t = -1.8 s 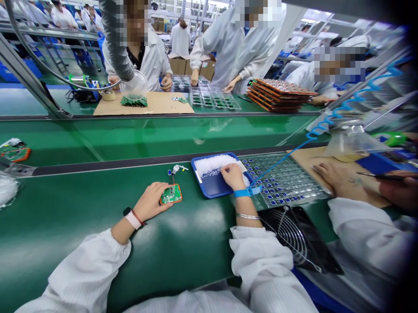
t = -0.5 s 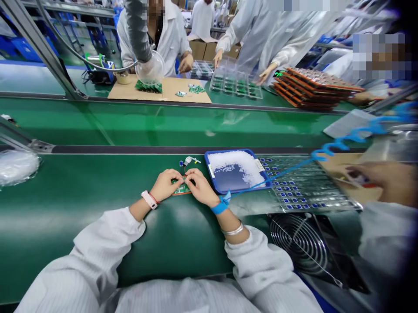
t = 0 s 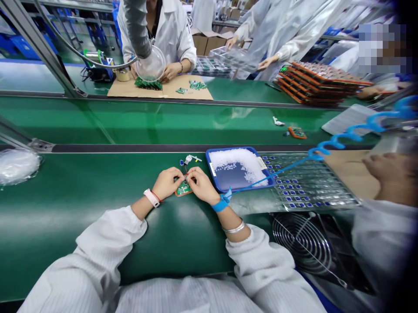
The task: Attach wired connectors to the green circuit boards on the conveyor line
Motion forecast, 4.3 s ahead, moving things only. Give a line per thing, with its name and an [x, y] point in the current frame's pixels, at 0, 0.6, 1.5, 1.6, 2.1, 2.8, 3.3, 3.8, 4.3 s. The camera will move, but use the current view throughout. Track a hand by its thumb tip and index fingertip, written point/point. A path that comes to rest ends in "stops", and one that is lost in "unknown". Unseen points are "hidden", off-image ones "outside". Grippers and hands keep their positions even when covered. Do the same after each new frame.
green circuit board in orange housing with wires: [184, 187] [193, 186] [194, 188] [195, 189] [189, 189] [189, 192] [194, 190] [192, 192] [201, 173]
left hand: [183, 178]/[185, 182] [190, 196]/[187, 177] [189, 180]/[191, 177] [188, 178]/[191, 178] [186, 181]/[188, 184] [186, 181]/[187, 181] [189, 181]/[189, 182] [190, 183]/[189, 181] [191, 178]/[187, 161]
right hand: [188, 178]/[188, 182] [219, 165]/[217, 168] [209, 170]/[208, 174] [194, 177]/[193, 181] [190, 181]/[190, 185] [191, 180]/[191, 184] [193, 179]/[192, 182] [193, 178]/[193, 181] [215, 166]/[213, 170]

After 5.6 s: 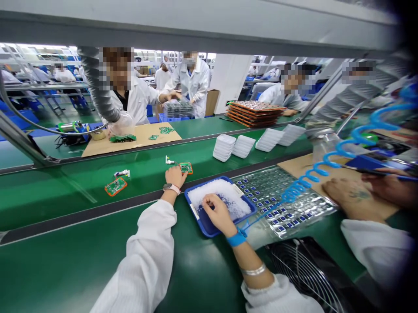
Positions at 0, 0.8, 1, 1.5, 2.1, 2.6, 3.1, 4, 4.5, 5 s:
green circuit board in orange housing with wires: [185, 169] [173, 189] [171, 214] [162, 263] [155, 274] [153, 268] [158, 265] [164, 271] [157, 270] [158, 271]
left hand: [186, 172]/[179, 171] [165, 183]/[162, 181] [163, 198]/[160, 197] [170, 254]/[167, 229] [168, 231]/[171, 231] [168, 235]/[170, 239] [168, 238]/[168, 233] [169, 233]/[171, 232] [168, 235]/[170, 238] [167, 235]/[168, 237]
right hand: [203, 201]/[203, 205] [213, 198]/[213, 200] [214, 200]/[214, 203] [216, 199]/[215, 202] [177, 225]/[177, 230] [173, 235]/[173, 240] [202, 204]/[202, 208] [188, 216]/[188, 220] [172, 233]/[173, 238] [173, 232]/[173, 238]

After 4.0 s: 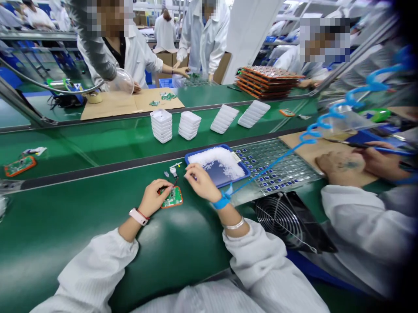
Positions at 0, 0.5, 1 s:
right hand: [189, 174]/[189, 178] [174, 188]/[175, 192] [175, 188]/[175, 193]

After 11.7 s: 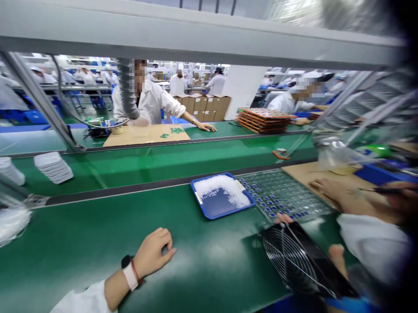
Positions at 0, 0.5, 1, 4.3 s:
left hand: [174, 248]/[169, 252] [174, 246]/[173, 247] stops

